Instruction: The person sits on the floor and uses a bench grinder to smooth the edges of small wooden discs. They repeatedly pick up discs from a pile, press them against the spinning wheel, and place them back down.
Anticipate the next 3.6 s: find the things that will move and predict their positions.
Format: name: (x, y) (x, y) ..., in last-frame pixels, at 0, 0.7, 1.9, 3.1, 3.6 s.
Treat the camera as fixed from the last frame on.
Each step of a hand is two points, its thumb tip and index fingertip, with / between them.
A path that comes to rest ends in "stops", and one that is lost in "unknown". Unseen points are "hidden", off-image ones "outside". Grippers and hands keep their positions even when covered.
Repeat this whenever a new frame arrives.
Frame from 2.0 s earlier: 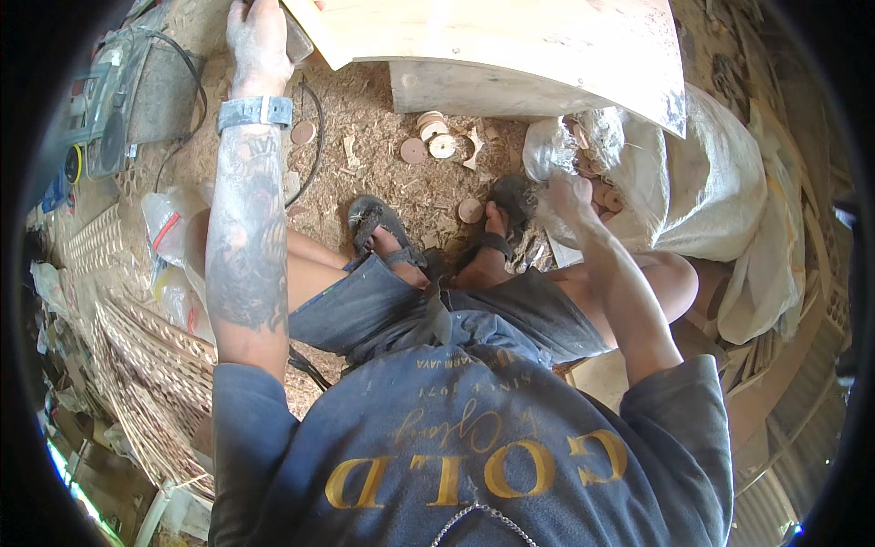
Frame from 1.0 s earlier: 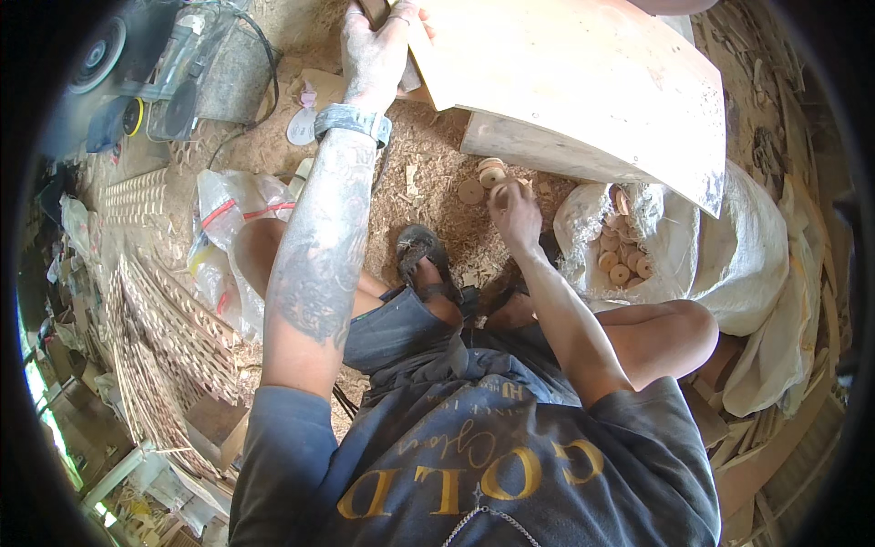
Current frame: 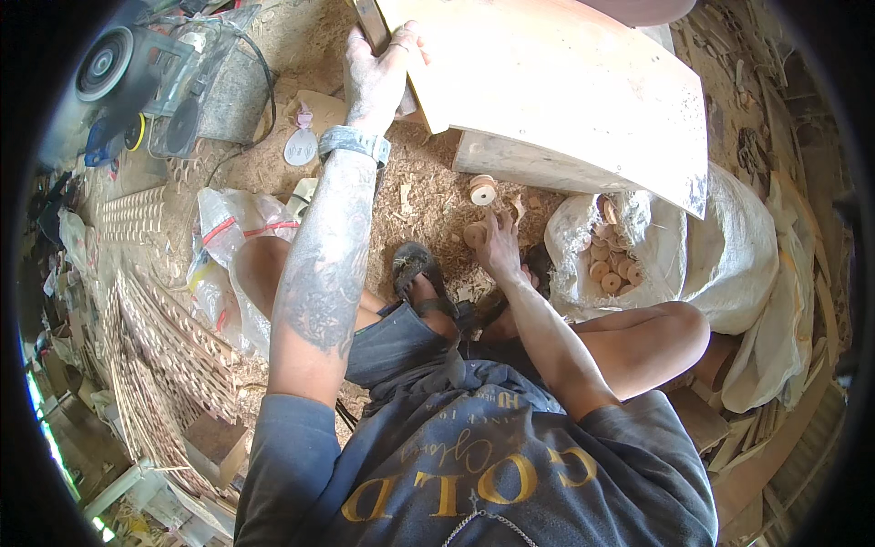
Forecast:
stack of wooden discs: (481, 189) (482, 193) (639, 110) (592, 171) (587, 166)
yellow-handled screwdriver through a dark bar: (375, 27) (376, 30) (383, 25) (399, 177) (408, 181)
light wooden stick: (417, 72) (418, 74) (419, 67) (417, 215) (425, 217)
left hand: (411, 26)/(398, 25) (414, 26)/(399, 23) (423, 30)/(407, 26) (434, 235)/(379, 186) (440, 238)/(389, 191)
right hand: (479, 234)/(490, 210) (478, 213)/(488, 187) (633, 111)/(655, 87) (581, 197)/(631, 148) (570, 192)/(627, 146)

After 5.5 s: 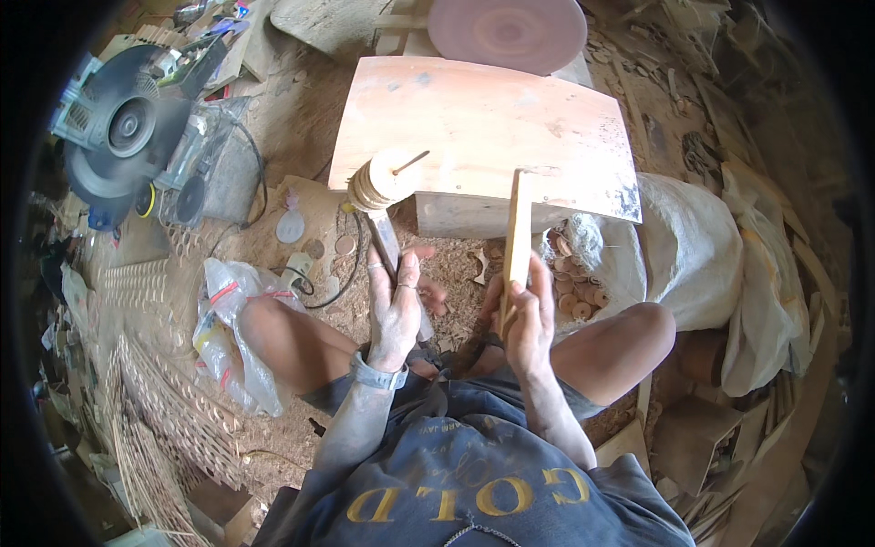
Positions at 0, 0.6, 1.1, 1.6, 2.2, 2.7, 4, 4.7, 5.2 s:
stack of wooden discs: (383, 179) (432, 159) (445, 153) (519, 90) (550, 62) (544, 64) (548, 70) stops
yellow-handled screwdriver through a dark bar: (384, 239) (406, 204) (417, 194) (487, 117) (533, 89) stops
light wooden stick: (517, 249) (531, 215) (537, 205) (546, 138) (579, 87) (572, 85) (574, 93) stops
left hand: (409, 258)/(393, 233) (439, 242)/(400, 211) (444, 232)/(403, 200) (506, 156)/(480, 120) (551, 100)/(527, 99) (545, 101)/(525, 102) (548, 99)/(523, 95) stops
right hand: (511, 286)/(517, 243) (527, 260)/(532, 209) (538, 241)/(541, 201) (548, 169)/(551, 136) (569, 99)/(578, 104) (568, 105)/(575, 105) (565, 114)/(571, 121) stops

